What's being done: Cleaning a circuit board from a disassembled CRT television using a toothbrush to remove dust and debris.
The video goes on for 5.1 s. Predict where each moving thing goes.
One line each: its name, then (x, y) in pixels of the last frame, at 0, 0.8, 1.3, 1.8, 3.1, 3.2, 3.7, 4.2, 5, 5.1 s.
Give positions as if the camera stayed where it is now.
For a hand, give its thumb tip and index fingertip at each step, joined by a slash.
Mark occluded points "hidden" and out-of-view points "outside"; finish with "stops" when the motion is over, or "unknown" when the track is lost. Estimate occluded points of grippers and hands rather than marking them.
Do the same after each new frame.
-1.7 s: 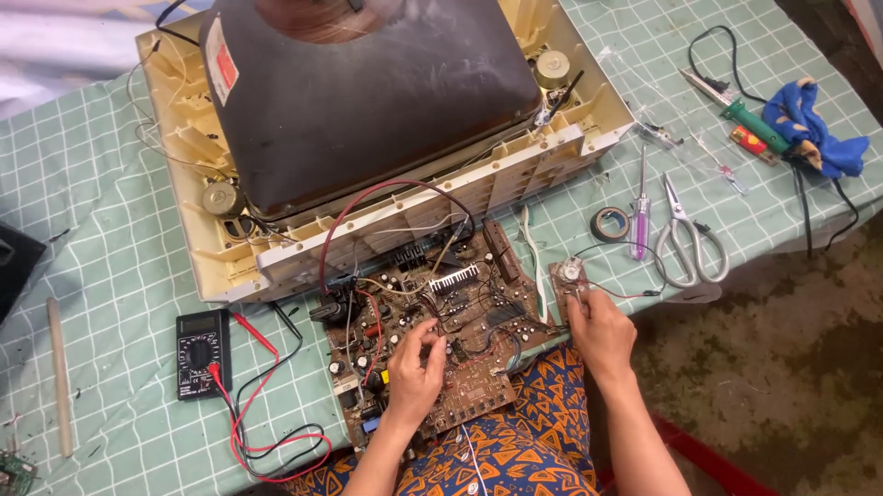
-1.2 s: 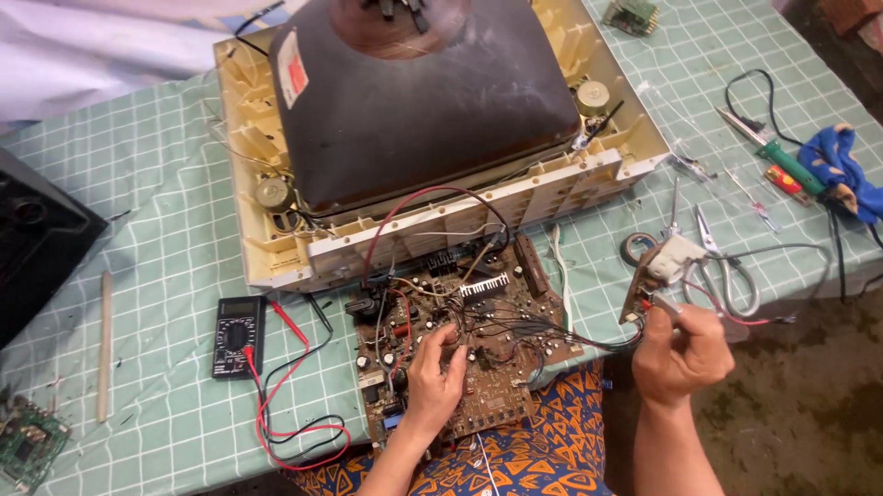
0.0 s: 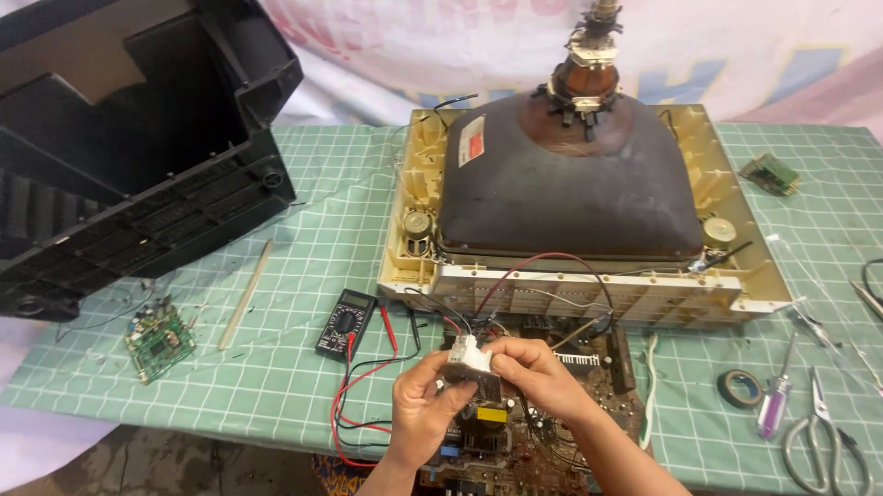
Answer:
small green circuit board with white socket and wires: (470, 369) (362, 402) (635, 490) (756, 472) (625, 263) stops
white and green toothbrush: (650, 390) (650, 390) (650, 390) (650, 390) (650, 390) (650, 390) (650, 390) (650, 390) (579, 479) (567, 476)
left hand: (475, 384)/(470, 356) (357, 412)/(343, 392) (640, 489)/(632, 453) (602, 460)/(597, 415) (535, 380)/(541, 363) (533, 370)/(541, 353) (523, 391)/(526, 369) (533, 464)/(534, 448) (518, 465)/(516, 457) (513, 468)/(511, 461)
right hand: (494, 360)/(476, 367) (602, 415)/(591, 407) outside/(582, 470) (713, 468)/(706, 468) (614, 268)/(597, 293) (619, 262)/(596, 294) (665, 382)/(669, 379) (660, 406)/(675, 383) outside/(603, 494) outside/(589, 485)

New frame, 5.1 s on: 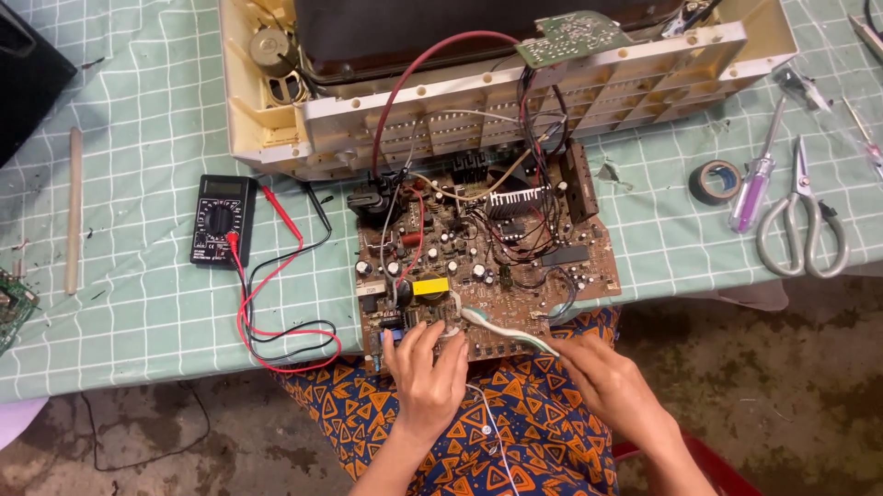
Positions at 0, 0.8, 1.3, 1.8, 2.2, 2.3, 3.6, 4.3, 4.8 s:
white and green toothbrush: (524, 338) (538, 337) (508, 332) (529, 321) (521, 337) (483, 355) (374, 370) (368, 365) (391, 371)
left hand: (465, 341)/(461, 336) (406, 342)/(404, 331) (372, 342)/(371, 331) (410, 347)/(406, 338) (368, 358)/(367, 344) (362, 361)/(361, 348) (362, 382)/(372, 356) (354, 365)/(366, 349) (383, 367)/(400, 352)
right hand: (564, 364)/(550, 337) (593, 364)/(581, 345) (560, 358)/(549, 337) (581, 350)/(571, 329) (583, 357)/(570, 343) (547, 368)/(533, 352) (488, 340)/(490, 318) (483, 338)/(484, 325) (483, 337)/(482, 326)

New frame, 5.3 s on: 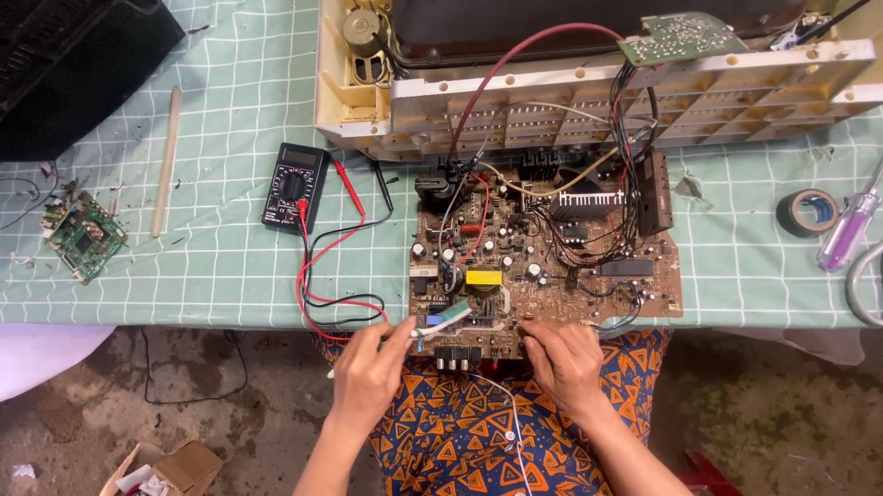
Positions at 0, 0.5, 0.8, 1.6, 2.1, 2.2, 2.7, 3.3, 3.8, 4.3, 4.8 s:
white and green toothbrush: (413, 335) (410, 336) (400, 332) (375, 318) (373, 315) (353, 312) (367, 319) (356, 286) (381, 288) (345, 275) (383, 321)
left hand: (402, 336)/(410, 319) (400, 346)/(404, 326) (391, 341)/(399, 319) (371, 334)/(370, 309) (368, 326)/(370, 306) (350, 329)/(346, 305) (362, 331)/(364, 309) (356, 297)/(355, 275) (376, 297)/(381, 275) (346, 288)/(339, 267) (375, 335)/(386, 308)

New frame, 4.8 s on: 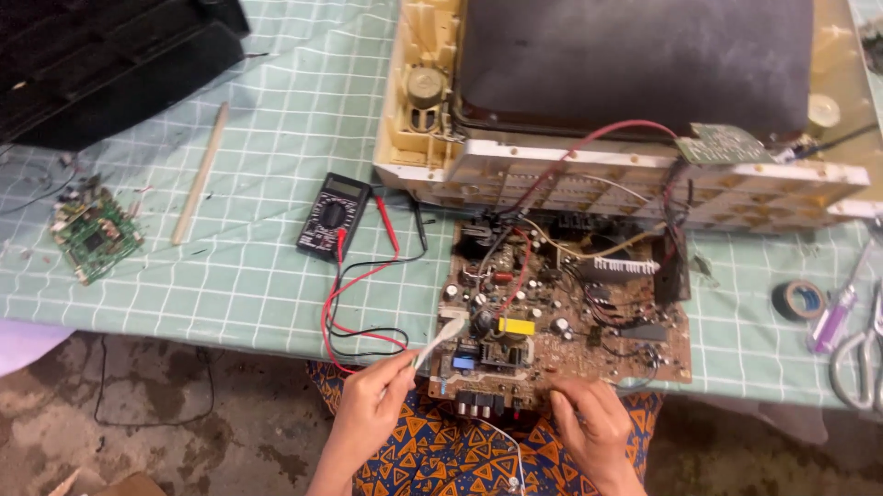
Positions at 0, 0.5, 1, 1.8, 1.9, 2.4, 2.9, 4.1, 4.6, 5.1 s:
white and green toothbrush: (418, 360) (470, 397) (474, 389) (549, 428) (544, 422) (505, 414) (491, 414) (710, 395) (709, 389) (730, 372)
left hand: (411, 373)/(421, 347) (461, 408)/(473, 384) (467, 402)/(472, 378) (554, 438)/(559, 431) (552, 434)/(555, 424) (508, 423)/(510, 406) (496, 425)/(498, 407) (590, 445)/(595, 393) (557, 418)/(588, 392) (545, 415)/(584, 391)
right hand: (554, 393)/(554, 383) (532, 387)/(532, 379) (708, 408)/(716, 408) (570, 458)/(574, 425) (583, 424)/(576, 412) (574, 353)/(560, 354) (578, 354)/(581, 357) (721, 427)/(728, 411) (730, 417)/(727, 404) (745, 398)/(746, 390)

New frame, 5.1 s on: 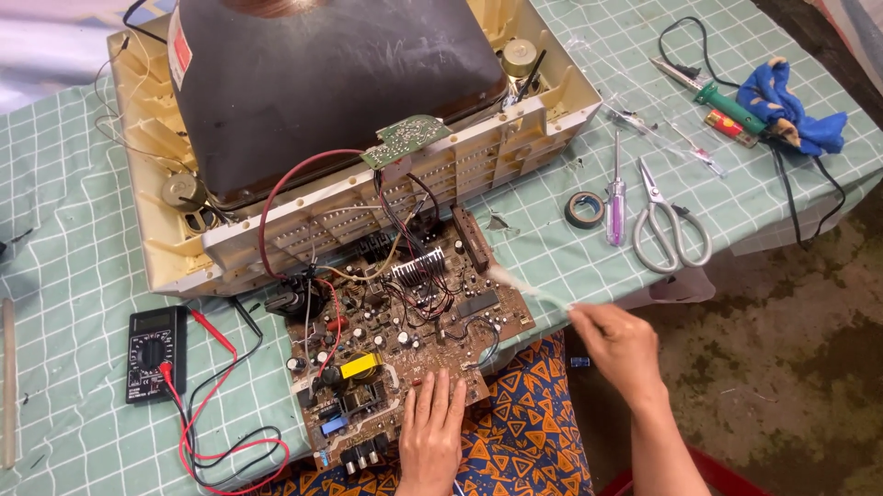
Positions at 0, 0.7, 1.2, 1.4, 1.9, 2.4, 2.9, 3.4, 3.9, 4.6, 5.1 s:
white and green toothbrush: (555, 300) (510, 300) (480, 280) (477, 285) (527, 275) (513, 253) (532, 293) (564, 291) (592, 291) (667, 326) (562, 267)
left hand: (448, 419)/(460, 382) (455, 412)/(461, 381) (458, 408)/(463, 379) stops
right hand: (573, 316)/(573, 309) (525, 320)/(522, 305) (495, 304)/(489, 283) (490, 316)/(489, 293) (544, 309)/(544, 289) (523, 281)/(523, 262) (550, 319)/(546, 302) (581, 318)/(576, 303) (612, 319)/(608, 302) (701, 360)/(690, 342) (585, 283)/(577, 271)

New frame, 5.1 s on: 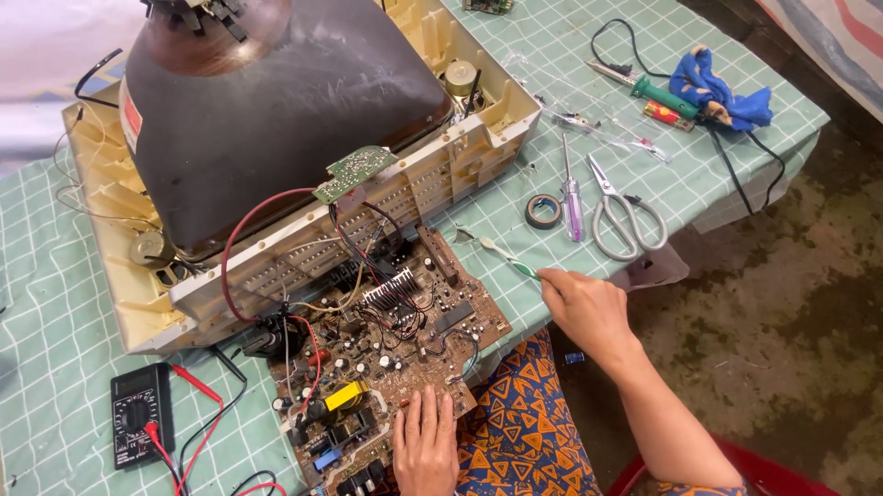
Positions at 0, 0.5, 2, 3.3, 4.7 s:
white and green toothbrush: (526, 270) (580, 281) (675, 327) (536, 344) (557, 326)
right hand: (548, 282)/(540, 272) (608, 299)/(602, 284) (715, 345)/(700, 346) (564, 360)/(556, 345) (583, 343)/(578, 332)

